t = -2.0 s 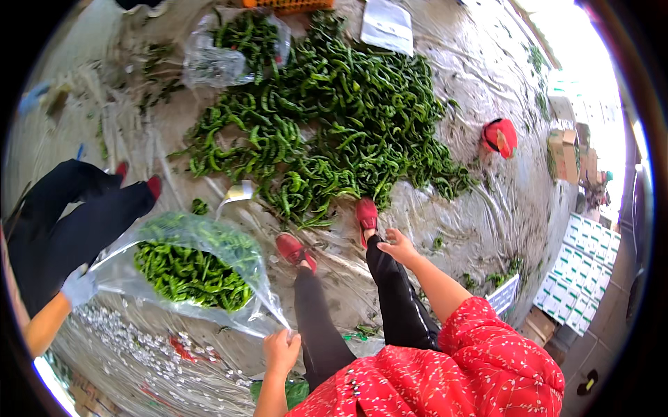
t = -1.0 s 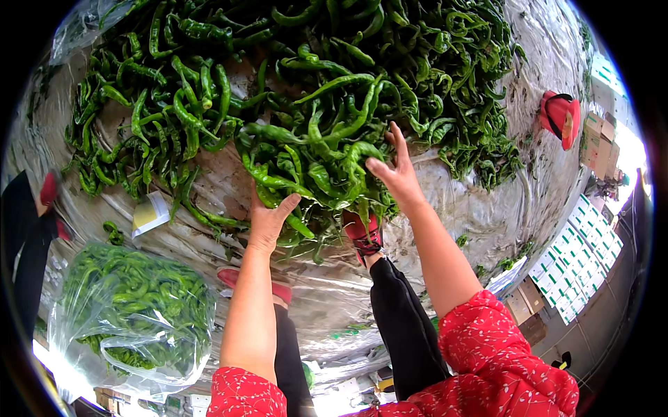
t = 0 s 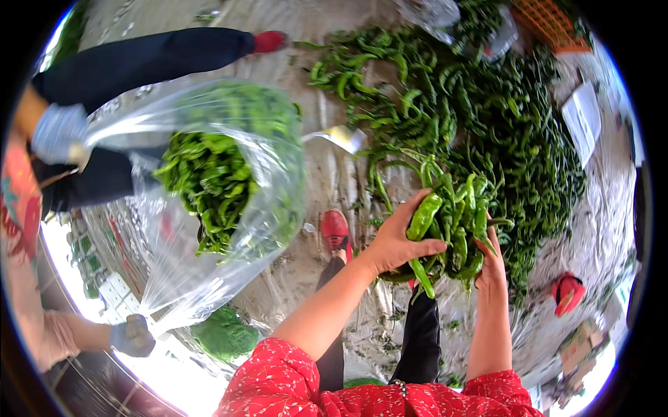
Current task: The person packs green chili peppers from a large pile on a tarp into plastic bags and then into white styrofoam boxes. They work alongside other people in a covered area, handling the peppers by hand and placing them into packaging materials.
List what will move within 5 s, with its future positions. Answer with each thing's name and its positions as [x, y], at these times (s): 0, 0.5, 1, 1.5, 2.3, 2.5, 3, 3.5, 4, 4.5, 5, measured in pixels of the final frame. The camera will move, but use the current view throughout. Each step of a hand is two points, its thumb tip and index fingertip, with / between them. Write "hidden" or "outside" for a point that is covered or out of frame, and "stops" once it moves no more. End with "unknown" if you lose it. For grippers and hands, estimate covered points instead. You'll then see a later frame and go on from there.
bunch of green chili peppers: [444, 227] [184, 243] [238, 214] hidden hidden hidden hidden hidden hidden hidden hidden
bunch of green chili peppers: hidden hidden hidden hidden [441, 120] [435, 121] [449, 142] [400, 199] [133, 263] [234, 212] hidden
left hand: [444, 249]/[430, 192] [181, 298]/[166, 222] [227, 255]/[212, 246] [394, 232]/[377, 238] [418, 131]/[392, 97] [436, 151]/[412, 112] [457, 180]/[438, 141] [419, 258]/[380, 196] [178, 303]/[143, 264] [242, 249]/[227, 239] [419, 183]/[397, 154]
right hand: [478, 234]/[480, 209] [218, 291]/[225, 209] [272, 258]/[274, 229] [434, 239]/[459, 244] [480, 130]/[501, 127] [442, 135]/[463, 117] [457, 157]/[459, 148] [414, 229]/[424, 192] [157, 297]/[150, 242] [303, 249]/[310, 219] [485, 202]/[502, 211]

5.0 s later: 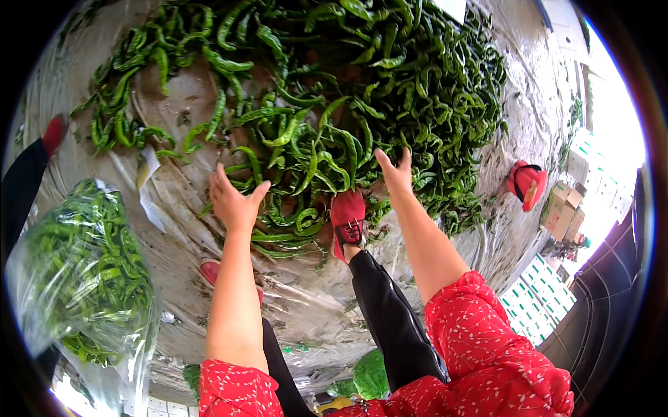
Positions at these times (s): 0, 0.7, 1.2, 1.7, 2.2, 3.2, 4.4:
bunch of green chili peppers: [305, 151] [318, 97] [306, 90] [316, 148] outside [113, 333] hidden
left hand: [274, 184]/[228, 165] [280, 125]/[239, 93] [306, 131]/[270, 85] [338, 219]/[282, 152] outside [131, 357]/[108, 353] [192, 369]/[186, 358]
right hand: [380, 155]/[411, 151] [360, 120]/[388, 95] [314, 109]/[338, 79] [348, 172]/[368, 147] outside/[197, 391] [135, 326]/[124, 286] [229, 254]/[225, 225]

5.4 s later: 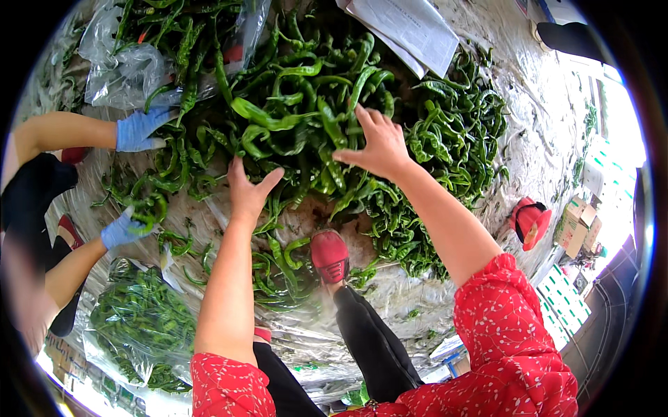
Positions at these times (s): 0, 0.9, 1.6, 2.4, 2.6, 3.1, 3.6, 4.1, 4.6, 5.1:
clear plastic bag of peppers: [141, 328] [141, 328] [141, 328] [141, 328] [141, 328] [141, 328] [141, 328] [140, 353] [136, 373] [134, 377]
bunch of green chili peppers: [303, 130] [285, 178] [271, 194] [209, 366] [208, 381] [144, 405] [137, 365] hidden hidden hidden
left hand: [278, 170]/[242, 146] [282, 202]/[265, 175] [286, 229]/[272, 205] [220, 404]/[195, 369] [222, 415]/[195, 380] outside/[151, 409] [155, 386]/[150, 385] outside outside outside
right hand: [343, 155]/[365, 101] [293, 194]/[311, 139] [281, 219]/[299, 180] [224, 391]/[225, 356] [222, 408]/[219, 376] outside/[146, 411] [134, 369]/[126, 345] [149, 382]/[142, 362] [138, 371]/[115, 361] [149, 370]/[131, 368]

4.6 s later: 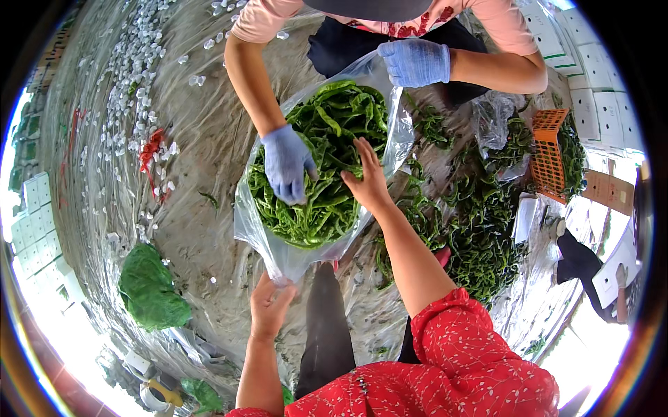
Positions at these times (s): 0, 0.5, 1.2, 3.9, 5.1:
left hand: [288, 289]/[290, 286] [282, 285]/[285, 280] [274, 285]/[277, 287] [266, 255]/[264, 240] [245, 257]/[245, 255]
right hand: [344, 174]/[355, 142] [336, 185]/[331, 161] [387, 177]/[388, 178] [472, 320]/[471, 310] [421, 198]/[444, 168]

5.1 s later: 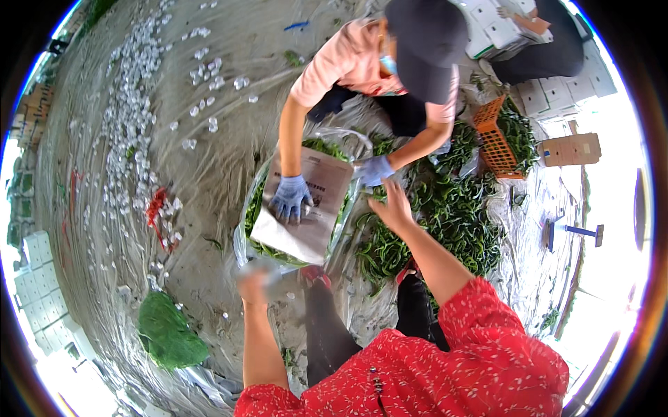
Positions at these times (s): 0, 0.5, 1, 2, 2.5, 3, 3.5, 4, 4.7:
clear plastic bag of peppers: [297, 208] [304, 205] [303, 199] [302, 185] [296, 183] [282, 198] [285, 198] [284, 191] [303, 184]
newspaper sheet: [305, 203] [305, 203] [305, 203] [305, 203] [296, 216] [302, 225] [305, 224] [298, 216] [302, 218]
left hand: [257, 273]/[256, 271] [243, 271]/[245, 272] [247, 208]/[245, 185] [260, 157]/[265, 156] [282, 221]/[288, 226] [296, 230]/[299, 224] [301, 216]/[302, 213] [289, 214]/[291, 220] [290, 216]/[294, 224]
right hand: [373, 204]/[385, 179] [344, 243]/[351, 224] [356, 251]/[354, 250] [322, 226]/[322, 225] [306, 209]/[304, 214] [291, 222]/[290, 224] [295, 210]/[294, 211] [297, 210]/[294, 200] [302, 217]/[303, 214]

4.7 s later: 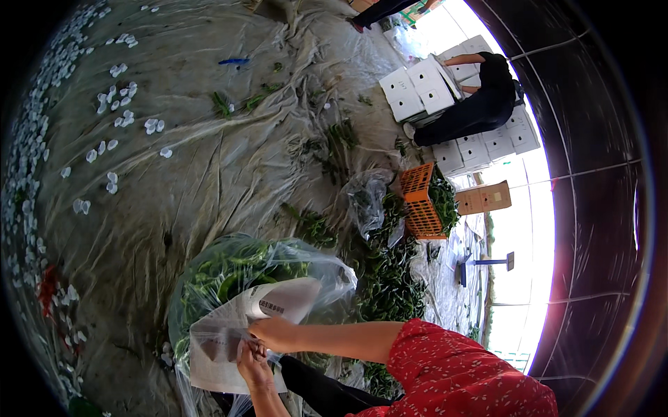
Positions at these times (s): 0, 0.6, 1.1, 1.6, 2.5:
left hand: [242, 342]/[251, 351] [258, 349]/[259, 350] [248, 353]/[250, 349] [249, 345]/[248, 340] [251, 338]/[248, 330]
right hand: [260, 342]/[259, 337] [260, 308]/[257, 305] [254, 346]/[249, 343] [255, 341]/[246, 335] [258, 331]/[255, 327]

